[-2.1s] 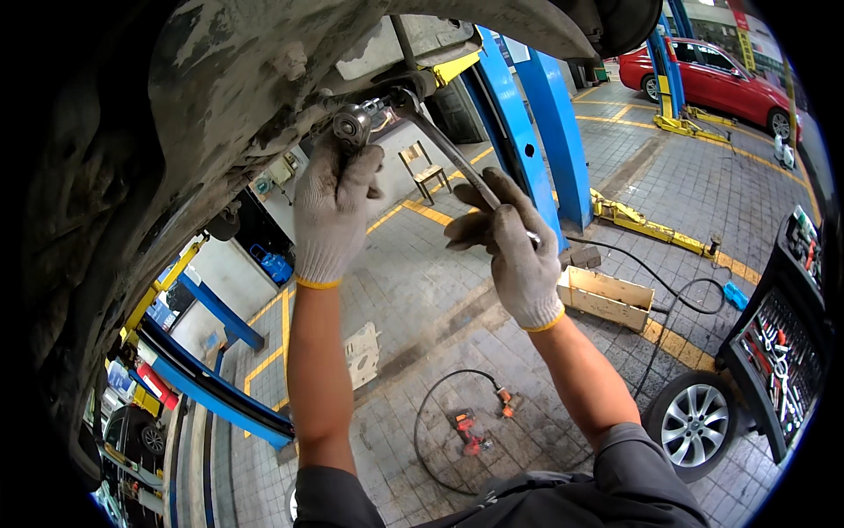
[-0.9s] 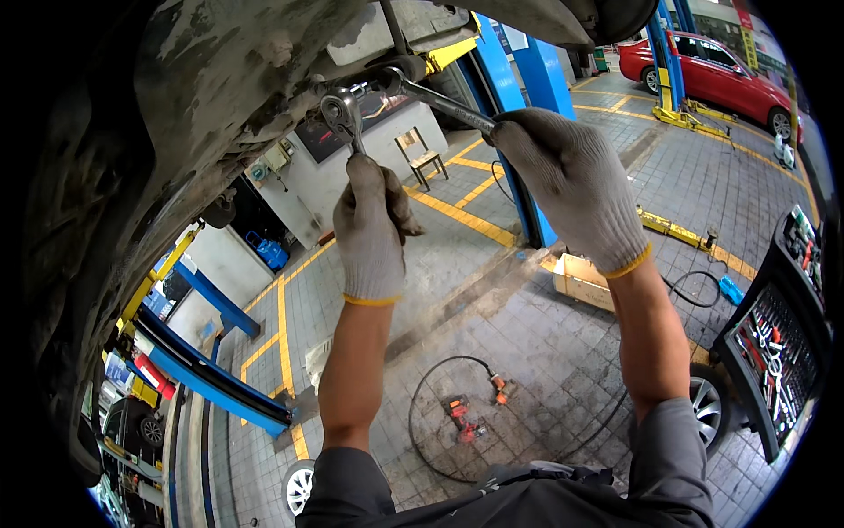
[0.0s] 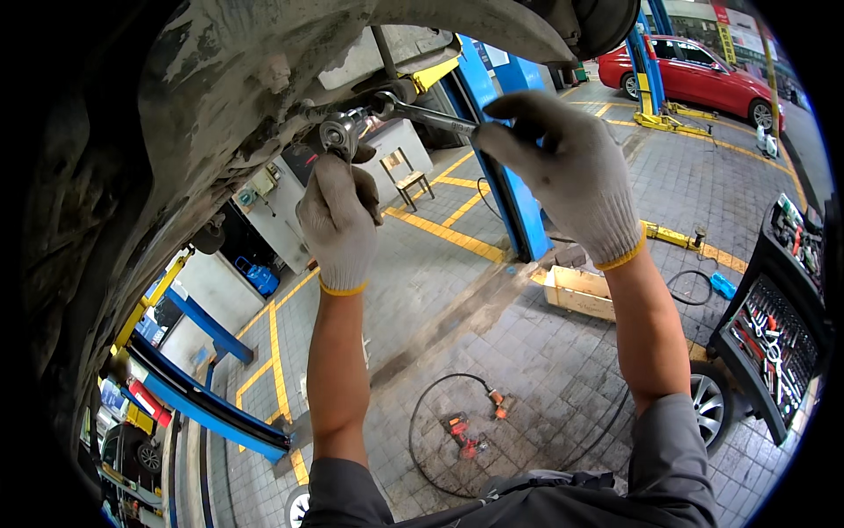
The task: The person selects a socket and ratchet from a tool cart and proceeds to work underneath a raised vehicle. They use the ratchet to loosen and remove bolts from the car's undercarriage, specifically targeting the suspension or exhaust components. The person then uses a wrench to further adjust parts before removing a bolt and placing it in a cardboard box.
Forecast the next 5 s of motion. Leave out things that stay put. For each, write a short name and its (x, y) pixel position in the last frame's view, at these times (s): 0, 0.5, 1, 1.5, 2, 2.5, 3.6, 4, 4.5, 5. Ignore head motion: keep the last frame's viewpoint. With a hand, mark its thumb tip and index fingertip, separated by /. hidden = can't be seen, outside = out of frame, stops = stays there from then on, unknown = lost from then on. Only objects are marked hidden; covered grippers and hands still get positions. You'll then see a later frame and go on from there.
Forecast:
chrome ratchet with black handle: (346, 152) (383, 183) (325, 140) (336, 146) (318, 135) (396, 168) (342, 144) (324, 147) (386, 171) (314, 133)
silver combination wrench: (442, 120) (445, 124) (443, 96) (474, 57) (444, 42) (431, 49) (424, 59) (410, 68) (442, 43) (435, 50)
left hand: (326, 150)/(367, 159) (330, 153)/(399, 199) (318, 141)/(335, 193) (340, 148)/(358, 192) (333, 143)/(319, 139) (325, 140)/(402, 158) (353, 147)/(375, 191) (359, 148)/(352, 162) (446, 172)/(427, 181) (310, 144)/(296, 134)
right hand: (492, 131)/(496, 124) (492, 144)/(492, 136) (491, 102)/(497, 84) outside outside outside outside outside outside outside

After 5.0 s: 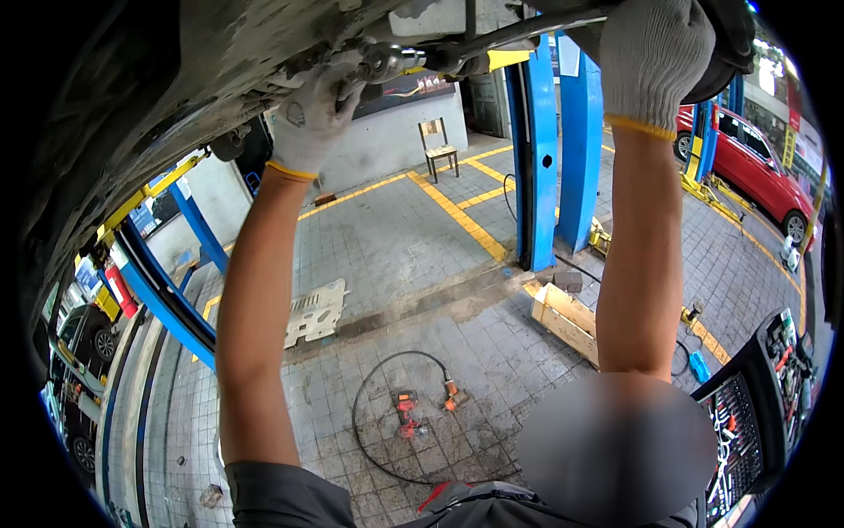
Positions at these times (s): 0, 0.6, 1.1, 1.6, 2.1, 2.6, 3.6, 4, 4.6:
chrome ratchet with black handle: (365, 71) (400, 120) (421, 137) (364, 60) (417, 139) (368, 61) (413, 134) (372, 98) (430, 146)
silver combination wrench: (525, 29) (533, 34) (545, 29) (531, 23) (521, 30) (512, 31) (534, 28) (525, 25) (537, 25)
left hand: (358, 81)/(347, 66) (428, 157)/(416, 151) (469, 176)/(442, 162) (343, 87)/(343, 71) (488, 177)/(467, 173) (367, 88)/(356, 75) (454, 158)/(431, 153) (394, 118)/(382, 112) (487, 157)/(482, 160)

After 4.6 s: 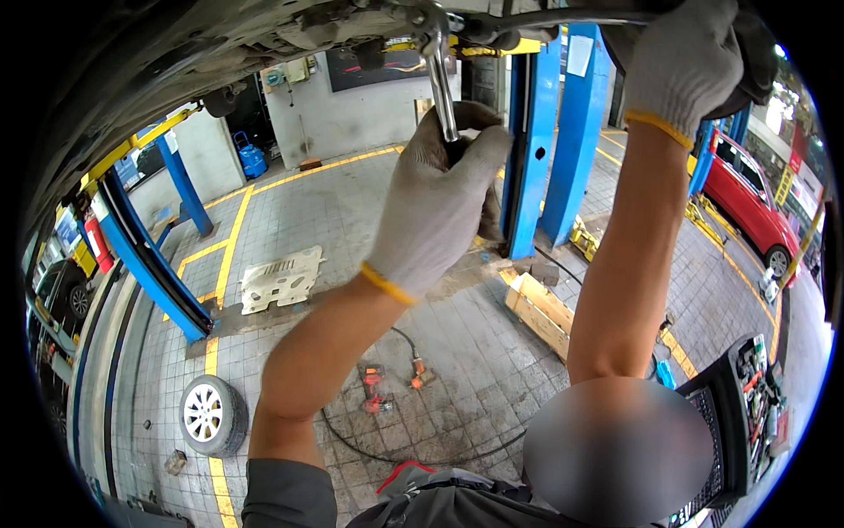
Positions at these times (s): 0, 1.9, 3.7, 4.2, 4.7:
chrome ratchet with black handle: (446, 112) (389, 20) (454, 103) (412, 24) (399, 45)
silver combination wrench: (570, 16) (550, 14) hidden hidden (573, 13)
left hand: (504, 130)/(495, 134) (376, 38)/(367, 26) (517, 153)/(501, 158) (387, 64)/(368, 46) (412, 95)/(407, 83)

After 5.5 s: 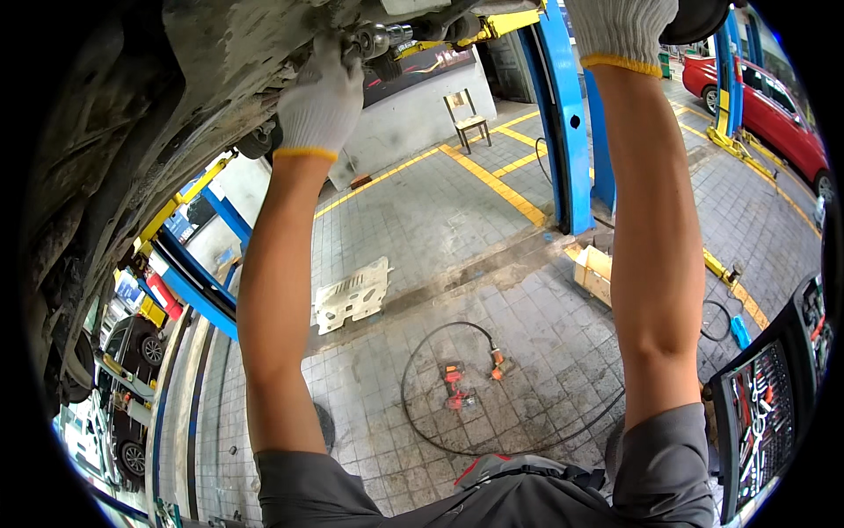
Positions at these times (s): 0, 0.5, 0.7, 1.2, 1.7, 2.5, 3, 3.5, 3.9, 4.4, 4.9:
chrome ratchet with black handle: (365, 44) (406, 122) (365, 64) (390, 112) (370, 93) (367, 66) (379, 60) (428, 135) (413, 134) (371, 66) (371, 54)
silver combination wrench: (468, 7) (462, 20) (459, 11) outside outside outside outside outside outside outside outside
left hand: (360, 85)/(340, 66) (438, 122)/(427, 134) (384, 86)/(355, 79) (411, 71)/(383, 63) (392, 64)/(369, 47) (389, 67)/(361, 45) (406, 61)/(370, 48) (410, 66)/(395, 62) (408, 59)/(386, 59) (404, 53)/(390, 33) (403, 69)/(372, 55)

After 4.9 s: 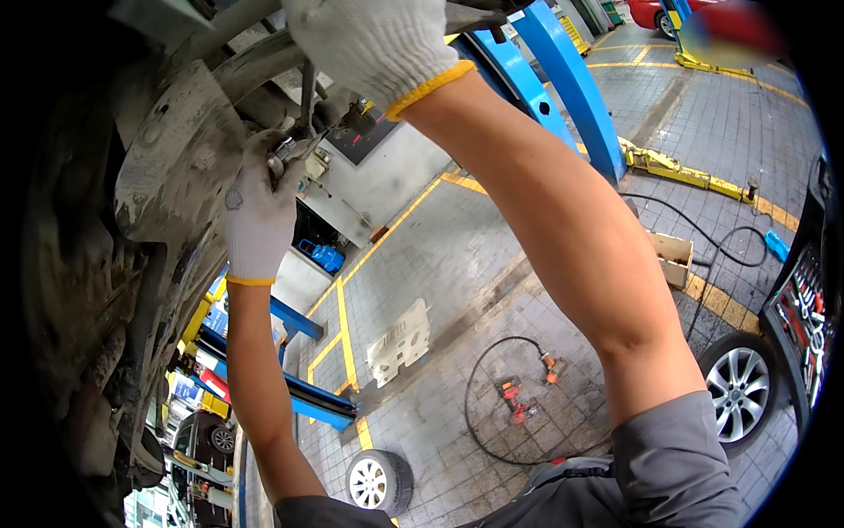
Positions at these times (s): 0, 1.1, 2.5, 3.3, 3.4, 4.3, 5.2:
chrome ratchet with black handle: (280, 158) (276, 160) (321, 218) (289, 152) (291, 151) (331, 224) (507, 456)
silver combination wrench: (309, 79) (308, 83) (310, 88) (383, 100) (382, 94) (371, 125) (522, 397)
left hand: (306, 161)/(284, 156) (299, 157)/(273, 143) (297, 156)/(280, 158) (302, 155)/(284, 133) (304, 157)/(285, 137) (315, 139)/(317, 141) (505, 428)/(513, 428)
right hand: outside outside outside (338, 120)/(345, 109) (341, 117)/(346, 106) (351, 134)/(351, 123) (518, 394)/(520, 392)

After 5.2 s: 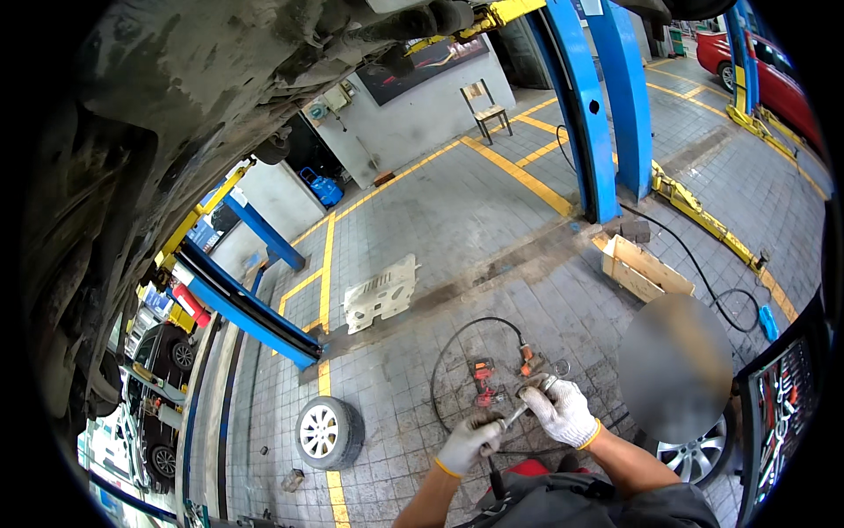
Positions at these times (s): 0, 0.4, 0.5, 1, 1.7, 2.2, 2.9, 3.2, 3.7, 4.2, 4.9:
chrome ratchet with black handle: (493, 451) (504, 437) (516, 442) (470, 444) (455, 449) (467, 451) (472, 451) (496, 422) (492, 424) (507, 183) hidden
silver combination wrench: (530, 399) (537, 391) (530, 394) (607, 396) (459, 418) (466, 419) (475, 423) (500, 395) (493, 401) (441, 150) (456, 17)
left hand: (499, 424)/(505, 424) (502, 410)/(513, 408) (517, 414)/(519, 406) (449, 402)/(460, 401) (434, 416)/(452, 421) (432, 413)/(449, 415) (442, 412)/(458, 419) (476, 380)/(494, 389) (459, 379)/(485, 393) (487, 126)/(506, 148) outside/(505, 35)
right hand: (529, 394)/(529, 393) (543, 382)/(534, 385) (549, 384)/(536, 387) (636, 392)/(618, 393) (482, 414)/(469, 383) outside/(441, 13) outside outside outside outside/(509, 3) outside

